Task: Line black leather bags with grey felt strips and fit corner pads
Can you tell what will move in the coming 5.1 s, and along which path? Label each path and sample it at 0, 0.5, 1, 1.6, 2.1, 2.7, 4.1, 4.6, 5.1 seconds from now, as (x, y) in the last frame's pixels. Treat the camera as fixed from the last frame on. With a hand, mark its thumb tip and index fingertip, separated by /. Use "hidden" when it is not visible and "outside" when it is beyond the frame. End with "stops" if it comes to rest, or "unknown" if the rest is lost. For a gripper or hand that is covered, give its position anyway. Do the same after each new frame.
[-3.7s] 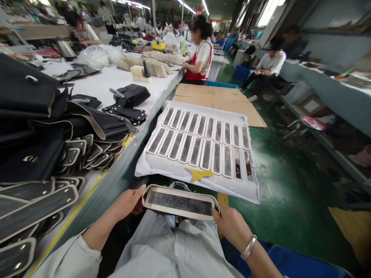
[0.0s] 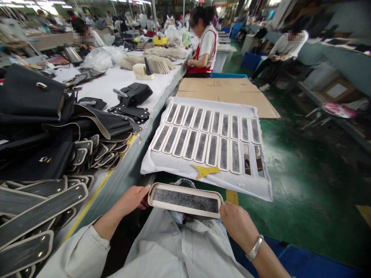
right hand: (224, 211)/(224, 215) (223, 207)/(223, 214) (222, 206)/(222, 213) (224, 205)/(219, 214) (221, 206)/(221, 216) (219, 206)/(219, 216) (209, 204)/(216, 212) unknown

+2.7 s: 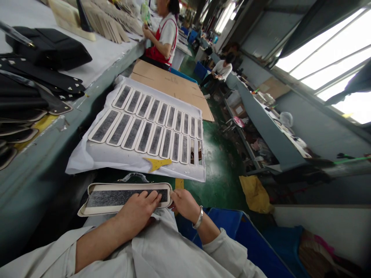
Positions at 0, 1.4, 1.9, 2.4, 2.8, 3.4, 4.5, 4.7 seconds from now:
black leather bag with grey felt strip: (128, 198) (133, 200) (131, 199) (130, 197) (134, 200) (138, 202) (136, 200) (131, 198)
left hand: (152, 216)/(161, 196) (87, 197)/(77, 198) (89, 202)/(75, 200) (88, 201)/(75, 202) (143, 190)/(154, 185) (150, 188)/(156, 188) (150, 186)/(150, 190) (140, 185)/(140, 187)
right hand: (170, 193)/(169, 201) (161, 193)/(167, 199) unknown

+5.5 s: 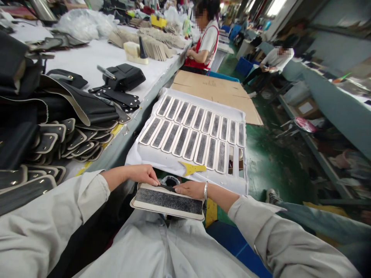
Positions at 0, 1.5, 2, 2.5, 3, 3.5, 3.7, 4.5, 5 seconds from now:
left hand: (160, 186)/(163, 187) (167, 200)/(172, 195) (179, 216)/(183, 215) (178, 216)/(183, 214) (181, 214)/(183, 213) (181, 213)/(183, 214) (182, 212)/(183, 215) (162, 211)/(160, 210) (160, 204)/(159, 206)
right hand: (174, 190)/(169, 190) (194, 192)/(187, 184) (199, 220)/(195, 220) (199, 221)/(195, 220) (200, 216)/(196, 217) (199, 218)/(196, 217) (199, 217)/(196, 217) (186, 230)/(183, 213) (172, 223)/(172, 206)

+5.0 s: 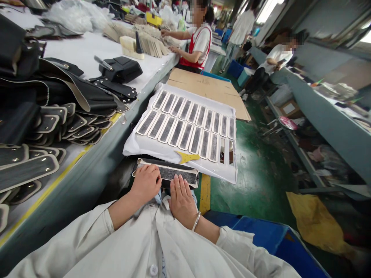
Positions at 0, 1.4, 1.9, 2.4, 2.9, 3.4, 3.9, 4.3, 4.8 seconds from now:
black leather bag with grey felt strip: (168, 175) (164, 174) (165, 174) (168, 176) (171, 176) (175, 177) (176, 178) (175, 180) (175, 182)
yellow forked plastic tool: (188, 158) (188, 158) (188, 158) (186, 158) (182, 158) (216, 178) (201, 183) stops
left hand: (160, 178)/(159, 180) (135, 172)/(135, 164) (143, 176)/(146, 162) (176, 188)/(180, 168) (187, 192)/(193, 169) (201, 183)/(205, 179) (203, 157)/(204, 181) (204, 164)/(203, 179) (203, 169)/(199, 177)
right hand: (170, 196)/(171, 181) (143, 184)/(140, 172) (162, 195)/(162, 176) (193, 162)/(191, 153) (190, 158)/(188, 156) (225, 173)/(215, 169) (207, 169)/(208, 180) stops

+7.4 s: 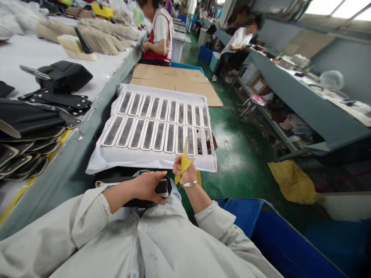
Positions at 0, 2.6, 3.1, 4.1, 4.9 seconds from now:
black leather bag with grey felt strip: (134, 192) (139, 192) (133, 187) (123, 195) (134, 188)
yellow forked plastic tool: (184, 163) (115, 178) (119, 179) (133, 221) (95, 226)
left hand: (162, 203)/(167, 173) (93, 187)/(102, 187) (95, 181)/(108, 176) (93, 213)/(102, 181) (102, 194)/(105, 191)
right hand: (184, 154)/(176, 163) (91, 176)/(108, 175) (99, 176)/(114, 177) (118, 222)/(133, 211) (93, 209)/(85, 228)

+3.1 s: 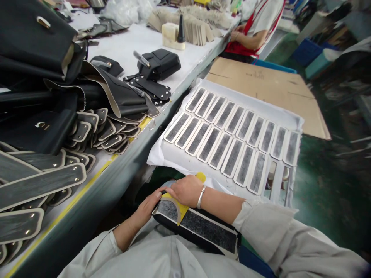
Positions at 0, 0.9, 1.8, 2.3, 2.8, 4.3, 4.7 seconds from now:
black leather bag with grey felt strip: (196, 224) (184, 228) (191, 218) (191, 216) (188, 224) (194, 225) (192, 224)
yellow forked plastic tool: (183, 204) outside (149, 247) (142, 234) (146, 229) (155, 233) (159, 239)
left hand: (161, 193)/(169, 188) (151, 229)/(165, 195) (158, 203)/(161, 201) (157, 201)/(154, 201) (141, 183)/(165, 186) (163, 194)/(169, 190) (149, 206)/(160, 187)
right hand: (166, 191)/(176, 193) outside (152, 225)/(140, 241) (145, 215)/(130, 230) (145, 212)/(132, 226) (153, 213)/(143, 223) (155, 224)/(148, 234)

